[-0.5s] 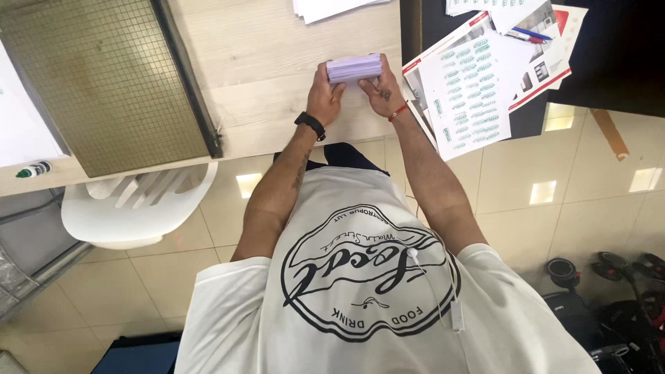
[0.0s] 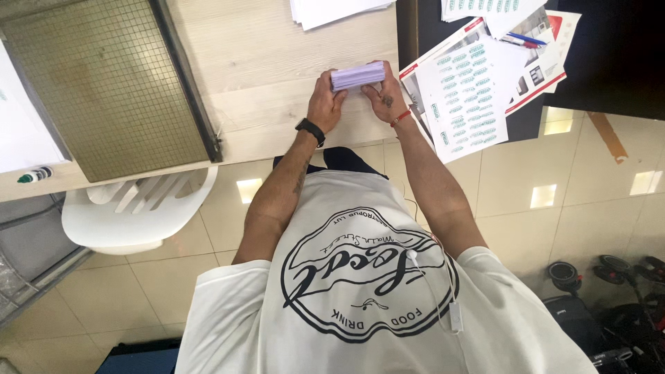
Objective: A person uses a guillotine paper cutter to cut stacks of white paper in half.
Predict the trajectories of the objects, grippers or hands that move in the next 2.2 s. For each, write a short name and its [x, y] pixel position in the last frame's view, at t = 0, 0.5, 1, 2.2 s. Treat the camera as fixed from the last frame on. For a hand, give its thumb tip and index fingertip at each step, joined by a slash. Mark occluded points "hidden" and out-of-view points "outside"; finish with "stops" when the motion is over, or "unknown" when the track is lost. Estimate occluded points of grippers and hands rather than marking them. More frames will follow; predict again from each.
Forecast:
small stack of white paper: [357, 77] [357, 88] [357, 87] [347, 90]
left hand: [345, 89]/[339, 70] [349, 93]/[334, 74] [348, 100]/[329, 82] [288, 121]/[275, 100]
right hand: [360, 84]/[368, 66] [365, 87]/[375, 65] [370, 91]/[382, 75] [365, 144]/[362, 134]

